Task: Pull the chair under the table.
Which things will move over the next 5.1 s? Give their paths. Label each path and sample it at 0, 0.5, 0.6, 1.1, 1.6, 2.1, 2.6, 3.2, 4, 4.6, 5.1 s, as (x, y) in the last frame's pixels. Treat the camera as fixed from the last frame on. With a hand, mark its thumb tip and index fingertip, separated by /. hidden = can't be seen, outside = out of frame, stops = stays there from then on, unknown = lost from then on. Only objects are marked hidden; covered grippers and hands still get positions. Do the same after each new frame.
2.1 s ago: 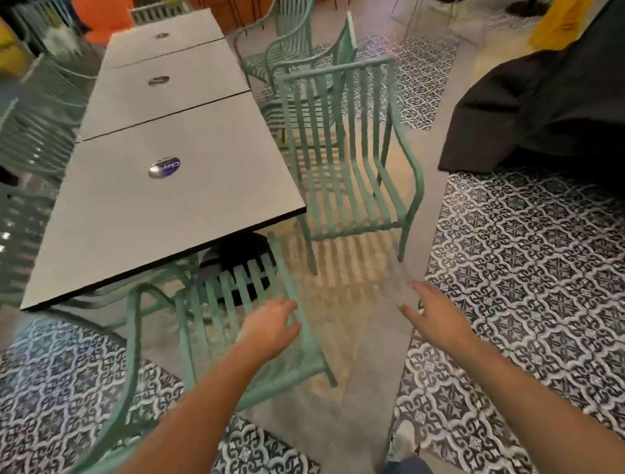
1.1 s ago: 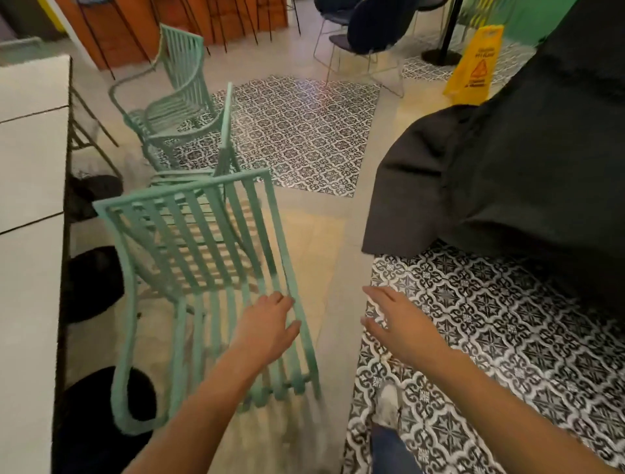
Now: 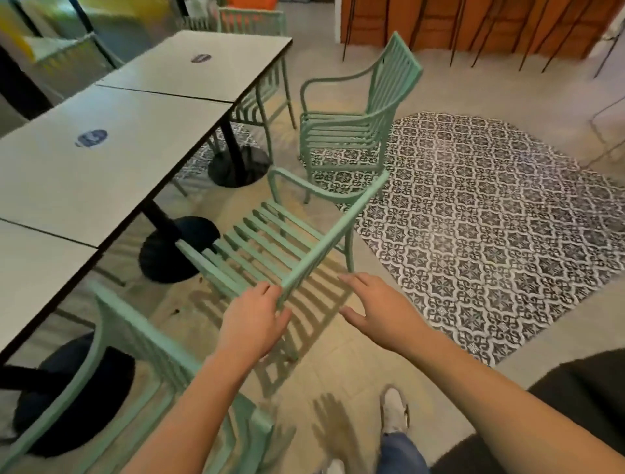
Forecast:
green slatted armchair: (146, 410) (146, 410) (146, 410) (170, 442) (182, 438) (195, 443) (209, 462) (196, 454) stops
green slatted armchair: (283, 249) (283, 249) (283, 249) (283, 249) (283, 249) (283, 249) (283, 249) (283, 249) (290, 244) (300, 223) (308, 197)
left hand: (291, 304)/(283, 286) (211, 315)/(193, 319) (192, 328)/(173, 333) (183, 367)/(170, 386) (222, 372)/(213, 385) (259, 409)/(244, 411) outside/(267, 464) (260, 289)/(253, 301) (274, 277)/(276, 277) (312, 235)/(310, 243) (316, 227)/(318, 236)
right hand: (338, 305)/(337, 270) (233, 272)/(210, 256) (211, 286)/(185, 272) (105, 322)/(103, 301) (159, 336)/(143, 347) (200, 354)/(188, 350) (236, 395)/(214, 385) (266, 237)/(255, 228) (356, 194)/(357, 195) (351, 156)/(354, 166) unknown

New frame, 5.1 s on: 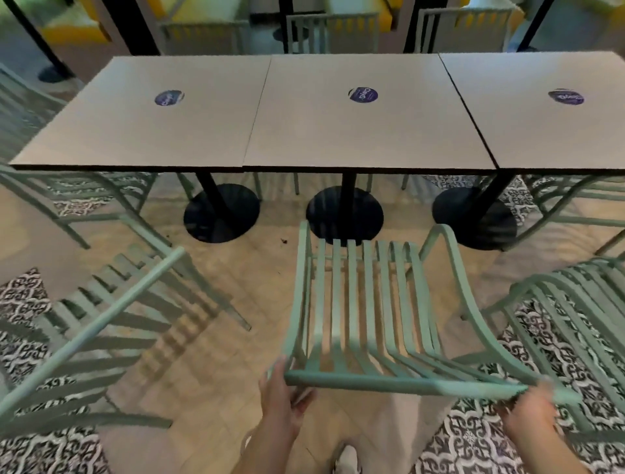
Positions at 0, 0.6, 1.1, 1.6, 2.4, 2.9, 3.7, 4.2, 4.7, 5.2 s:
green slatted armchair: (107, 327) (107, 327) (86, 340) (97, 330) (101, 333) (87, 341) (78, 337) (98, 287) (107, 247) (113, 225)
green slatted armchair: (376, 327) (344, 290) stops
left hand: (289, 358)/(288, 364) outside/(10, 430) outside outside/(1, 425) outside outside outside outside outside (6, 232)/(5, 235)

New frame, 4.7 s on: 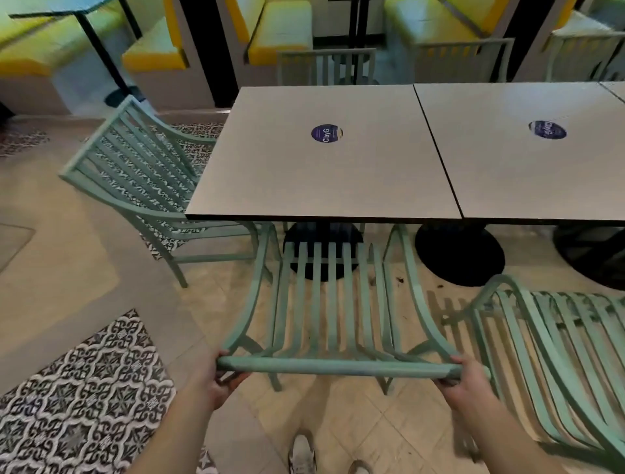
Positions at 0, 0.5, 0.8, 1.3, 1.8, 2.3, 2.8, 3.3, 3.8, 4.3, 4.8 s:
green slatted armchair: (330, 321) (325, 288) (324, 280) (321, 271) (319, 265) (318, 263) (317, 264) (318, 264) (317, 265) (446, 292) (446, 292)
left hand: (233, 353)/(234, 355) (235, 310)/(238, 314) (234, 304)/(236, 307) (230, 288)/(231, 292) (230, 281)/(232, 287) (231, 278)/(233, 285) (231, 277)/(233, 285) (232, 279)/(235, 285) (232, 279)/(235, 285) (278, 281)/(282, 303) (495, 386)/(479, 358)
right hand: (444, 358)/(447, 360) (433, 317)/(437, 324) (427, 307)/(433, 314) (416, 292)/(421, 300) (410, 282)/(417, 291) (409, 281)/(417, 291) (409, 281)/(417, 289) (411, 281)/(419, 289) (412, 280)/(418, 289) (473, 317)/(462, 331) outside

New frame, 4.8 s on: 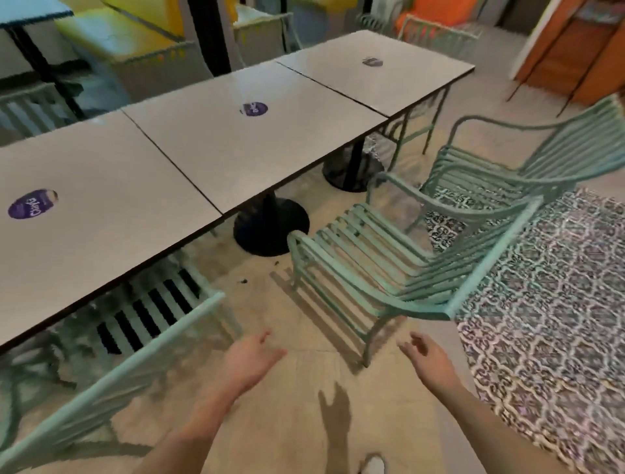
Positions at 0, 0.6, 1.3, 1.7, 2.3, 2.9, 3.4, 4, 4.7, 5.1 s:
green slatted armchair: (395, 269) (395, 269) (366, 272) (368, 273) (348, 259) (324, 243) (315, 236) (316, 238) (321, 237) (321, 236)
left hand: (285, 343)/(272, 328) (487, 275)/(469, 258) (497, 267)/(477, 266) (492, 270)/(465, 281) (453, 242)/(431, 256) (389, 225)/(382, 232) (369, 214)/(359, 220) (325, 233)/(330, 243) (320, 218)/(322, 223) (320, 218)/(321, 226)
right hand: (401, 339)/(408, 336) (507, 270)/(504, 244) (511, 239)/(497, 232) (513, 236)/(502, 231) (472, 215)/(470, 213) (431, 186)/(419, 192) (404, 185)/(399, 186) (419, 161)/(420, 171) (406, 159)/(409, 166) (406, 158)/(410, 166)

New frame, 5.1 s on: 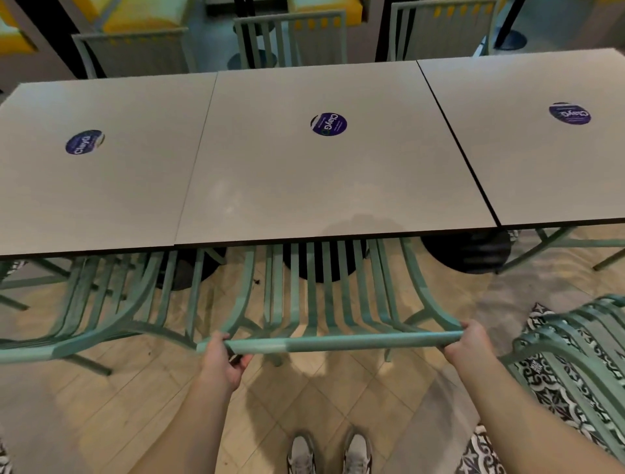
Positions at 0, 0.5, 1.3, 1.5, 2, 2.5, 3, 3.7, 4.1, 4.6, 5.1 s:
green slatted armchair: (328, 303) (329, 301) (330, 291) stops
green slatted armchair: (586, 362) (586, 362) (586, 362) (586, 362) (586, 362) (586, 362) outside outside outside outside outside
left hand: (235, 333)/(236, 339) (237, 335)/(236, 341) (273, 342)/(276, 351) (363, 392)/(345, 374) outside outside outside outside outside outside outside
right hand: (455, 319)/(462, 330) (459, 317)/(464, 328) (465, 335)/(466, 340) (462, 405)/(485, 387) outside outside outside outside outside outside outside

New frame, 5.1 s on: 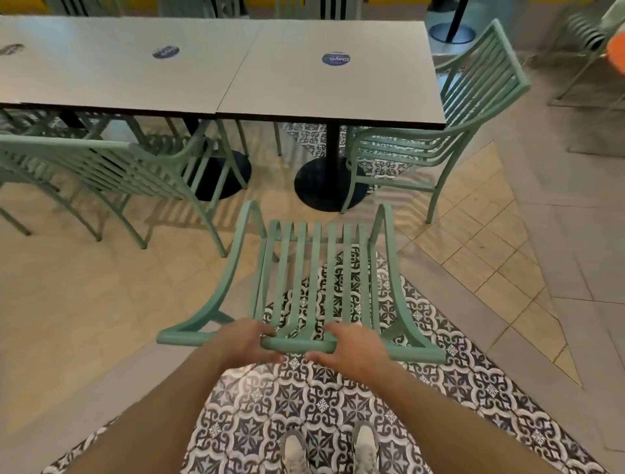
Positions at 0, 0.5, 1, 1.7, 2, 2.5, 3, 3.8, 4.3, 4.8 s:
green slatted armchair: (314, 293) (318, 293) (313, 288) (283, 246) (282, 235) (280, 230) (281, 230) (282, 220) (282, 220) hidden
left hand: (284, 355)/(280, 342) (194, 325)/(193, 333) (182, 317)/(184, 320) (164, 230)/(165, 232) (164, 205)/(166, 208) (160, 186)/(162, 189) (159, 186)/(156, 200) (353, 152)/(359, 143) (504, 73)/(499, 67) (545, 41)/(536, 37)
right hand: (304, 353)/(323, 333) (423, 332)/(420, 340) (410, 331)/(410, 332) (342, 227)/(342, 233) (330, 208)/(330, 211) (318, 199)/(317, 203) (324, 199)/(330, 212) (442, 175)/(463, 152) (550, 101)/(568, 72) (594, 47)/(603, 18)

